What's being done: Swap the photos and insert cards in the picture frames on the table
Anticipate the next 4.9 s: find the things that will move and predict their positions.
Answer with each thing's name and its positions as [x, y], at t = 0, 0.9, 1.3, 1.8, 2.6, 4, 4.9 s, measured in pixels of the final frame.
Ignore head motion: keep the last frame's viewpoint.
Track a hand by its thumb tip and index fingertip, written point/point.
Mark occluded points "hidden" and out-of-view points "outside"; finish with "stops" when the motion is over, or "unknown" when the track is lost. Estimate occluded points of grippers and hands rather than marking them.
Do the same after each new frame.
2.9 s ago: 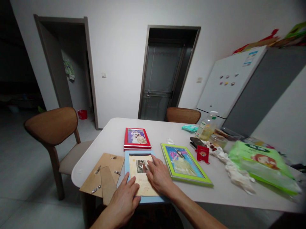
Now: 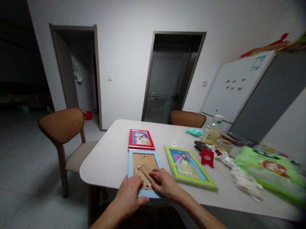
left hand: [145, 196]/[144, 187] [145, 200]/[143, 180] [145, 200]/[143, 182] [145, 200]/[144, 185] [145, 201]/[144, 186] [144, 202]/[143, 184] [147, 205]/[146, 185]
right hand: [153, 183]/[149, 174] [156, 166]/[154, 168] [158, 170]/[156, 170] [152, 180]/[148, 180] [145, 175]/[141, 172] [144, 158]/[142, 161] [145, 153]/[144, 155]

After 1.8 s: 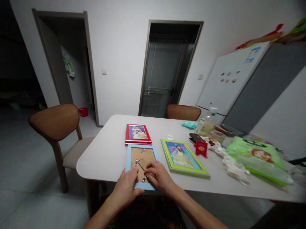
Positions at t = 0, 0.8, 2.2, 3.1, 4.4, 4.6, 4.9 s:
light blue picture frame: [144, 166] [144, 166] [145, 168] [143, 169] [184, 152] [182, 152] [180, 151]
left hand: [142, 192]/[141, 177] [142, 192]/[141, 178] [142, 194]/[140, 177] [144, 196]/[143, 178] [177, 164]/[174, 153] [175, 161]/[172, 152] [177, 167]/[172, 152]
right hand: [149, 173]/[145, 173] [142, 169]/[138, 165] [141, 153]/[140, 155] [142, 148]/[141, 149] [198, 150]/[195, 146] [193, 148]/[194, 147] [196, 153]/[196, 150]

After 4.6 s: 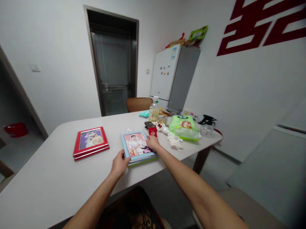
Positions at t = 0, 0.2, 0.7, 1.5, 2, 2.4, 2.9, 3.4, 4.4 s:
light blue picture frame: [138, 145] [136, 144] [131, 139] [135, 140] stops
cream insert card with pink photo: [137, 144] [136, 143] [131, 138] [134, 140] stops
red picture frame: [91, 140] [91, 140] [91, 140] [98, 136] [79, 158] [86, 181] [94, 164] [93, 167] [96, 155]
brown backing board with stand (red frame's): hidden hidden hidden hidden [81, 152] [84, 175] [90, 161] [89, 163] [93, 152]
cream insert card with purple wedding photo: [91, 139] [91, 139] [91, 139] [99, 132] hidden hidden hidden hidden hidden
left hand: [130, 158]/[127, 149] [132, 163]/[126, 149] [124, 151]/[119, 141] [98, 142]/[95, 139] [76, 156]/[71, 153] unknown
right hand: [145, 138]/[146, 136] [147, 142]/[147, 138] [141, 134]/[141, 131] [104, 137]/[108, 128] [73, 179]/[79, 146] [93, 216]/[73, 201] [98, 187]/[82, 182] [101, 185]/[85, 184] [104, 146]/[101, 147]

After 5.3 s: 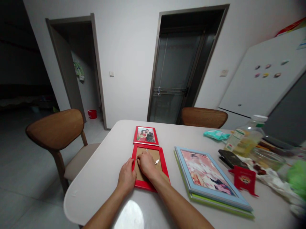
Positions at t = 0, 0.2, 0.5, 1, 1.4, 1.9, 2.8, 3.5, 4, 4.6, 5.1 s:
red picture frame: [149, 167] [149, 167] [149, 169] [150, 169] [150, 169] [151, 169] [150, 169] [153, 174] [153, 171] [164, 176] [159, 176]
brown backing board with stand (red frame's): [149, 165] [148, 166] [147, 168] [149, 169] [149, 168] [150, 168] [152, 170] [138, 166] [114, 168] [111, 179] [111, 179]
cream insert card with purple wedding photo: hidden hidden hidden hidden hidden hidden hidden [155, 172] [155, 172] [157, 168] [136, 166]
left hand: [132, 171]/[134, 159] [132, 172]/[134, 160] [132, 172]/[134, 161] [132, 174]/[134, 162] [132, 174]/[134, 162] [132, 174]/[135, 162] [140, 178]/[144, 168] [122, 162]/[124, 165] [103, 170]/[103, 164] [153, 180]/[148, 162] [124, 166]/[123, 154]
right hand: [139, 158]/[139, 161] [139, 157]/[138, 158] [151, 178]/[144, 173] [150, 180]/[147, 171] [149, 158]/[148, 154] [147, 156]/[145, 151] [156, 180]/[151, 167] [156, 167]/[155, 159] [169, 172]/[167, 160] [173, 168]/[175, 151] [175, 173]/[172, 161]

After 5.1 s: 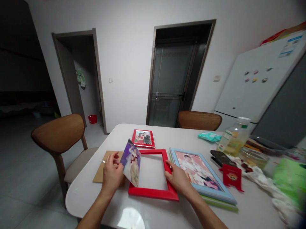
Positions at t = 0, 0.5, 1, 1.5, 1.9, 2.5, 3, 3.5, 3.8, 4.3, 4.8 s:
brown backing board with stand (red frame's): [105, 167] [105, 167] [105, 167] [105, 167] [105, 167] [105, 167] [112, 167] [109, 168] [124, 159] [150, 170] [147, 169]
cream insert card with purple wedding photo: [131, 163] [129, 169] [128, 167] [130, 159] [153, 169] [151, 170] [150, 171] [150, 172] [150, 172] hidden hidden
left hand: [121, 163]/[120, 153] [116, 178]/[117, 169] [125, 189]/[131, 171] [126, 165]/[126, 158] [138, 180]/[136, 167] [145, 191]/[147, 182] [110, 177]/[107, 168] [107, 182]/[105, 169] [124, 176]/[121, 161] [146, 187]/[146, 178] [147, 193]/[145, 183]
right hand: [167, 170]/[165, 159] [165, 176]/[162, 171] [137, 170]/[137, 158] [146, 162]/[146, 157] [162, 164]/[158, 153] [159, 163]/[158, 160] [137, 170]/[137, 162] [117, 175]/[116, 167] [138, 168]/[135, 160] [162, 181]/[159, 175] [159, 176]/[155, 172]

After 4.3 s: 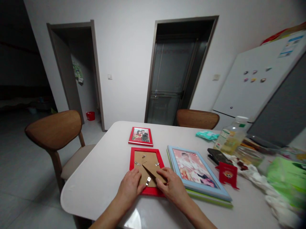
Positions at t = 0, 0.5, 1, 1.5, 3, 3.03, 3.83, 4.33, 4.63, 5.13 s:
red picture frame: [148, 170] [146, 170] [146, 169] [147, 169] [143, 169] [143, 169] [144, 169] [147, 168] [161, 155] [194, 158]
brown backing board with stand (red frame's): [147, 169] [145, 168] [145, 168] [145, 166] [141, 168] [141, 168] [143, 168] [146, 167] [169, 152] hidden
left hand: [143, 185]/[143, 176] [144, 191]/[142, 181] [143, 194]/[141, 180] [143, 194]/[140, 185] [142, 195]/[140, 181] [142, 195]/[139, 179] [141, 195]/[138, 175] [142, 189]/[142, 176] [156, 172]/[154, 175] [182, 164]/[171, 153]
right hand: [159, 179]/[156, 173] [156, 174]/[152, 170] [154, 166]/[153, 168] [149, 188]/[144, 188] [142, 155]/[141, 159] [141, 155]/[141, 158] [142, 150]/[144, 147] [162, 153]/[159, 150] [154, 168]/[146, 169] [204, 158]/[202, 152]

